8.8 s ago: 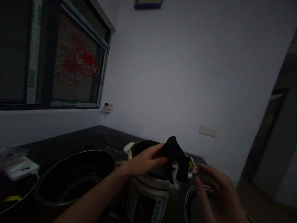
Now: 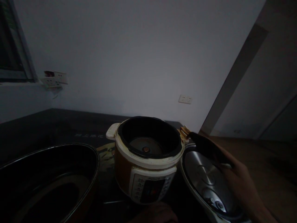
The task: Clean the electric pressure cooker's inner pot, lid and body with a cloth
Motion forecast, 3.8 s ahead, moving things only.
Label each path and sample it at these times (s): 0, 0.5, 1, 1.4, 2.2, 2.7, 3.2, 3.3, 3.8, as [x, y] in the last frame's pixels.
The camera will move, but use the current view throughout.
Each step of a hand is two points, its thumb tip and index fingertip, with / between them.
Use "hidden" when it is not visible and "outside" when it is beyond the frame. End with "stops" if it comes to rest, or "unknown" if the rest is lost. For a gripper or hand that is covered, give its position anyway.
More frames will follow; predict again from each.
black cleaning cloth: [207, 148] [180, 149] [176, 129] [182, 140] [176, 137] [169, 125] [182, 135] [186, 126] [167, 126]
right hand: [216, 164]/[204, 140] [179, 152]/[177, 136] [173, 131]/[169, 126] [187, 143]/[176, 132] [179, 139]/[171, 128] [169, 126]/[165, 127] [184, 132]/[175, 132] [187, 122]/[180, 121] [164, 126]/[166, 125]

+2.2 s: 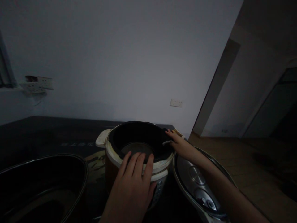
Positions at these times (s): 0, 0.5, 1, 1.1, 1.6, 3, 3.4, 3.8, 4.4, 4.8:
black cleaning cloth: [167, 141] [161, 129] [172, 139] [175, 129] [159, 130] [155, 125] [132, 122] [116, 125] [110, 135] [200, 158]
left hand: [150, 175]/[153, 157] [149, 175]/[152, 157] [148, 176]/[153, 156] [148, 176]/[152, 157] [154, 178]/[152, 157] [157, 179]/[152, 156] [155, 178]/[152, 156] [153, 174]/[151, 156] [158, 183]/[152, 156] [148, 171]/[155, 157]
right hand: [170, 142]/[163, 132] [160, 130]/[157, 131] [174, 136]/[166, 135] [176, 126]/[170, 125] [155, 131]/[158, 129] [153, 130]/[154, 129] [127, 126]/[129, 124] [114, 129]/[106, 129] [115, 128]/[113, 134] [207, 153]/[198, 148]

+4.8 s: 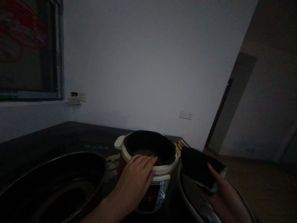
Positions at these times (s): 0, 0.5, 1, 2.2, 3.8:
black cleaning cloth: [200, 167] [186, 172] [159, 191] [134, 207] [132, 185]
left hand: [152, 170]/[159, 160] [154, 150]/[153, 151] [159, 151]/[153, 157] unknown
right hand: [206, 163]/[200, 158] [189, 172]/[184, 166] [154, 200]/[167, 179] outside [137, 206]/[125, 197]

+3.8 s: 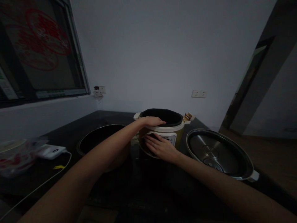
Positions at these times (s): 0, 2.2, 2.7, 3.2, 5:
black cleaning cloth: [148, 140] [144, 154] [160, 164] [175, 145] [158, 157]
right hand: [153, 150]/[145, 146] [147, 150]/[141, 146] [165, 159]/[159, 159] [175, 154]/[178, 137] [166, 169]/[155, 166]

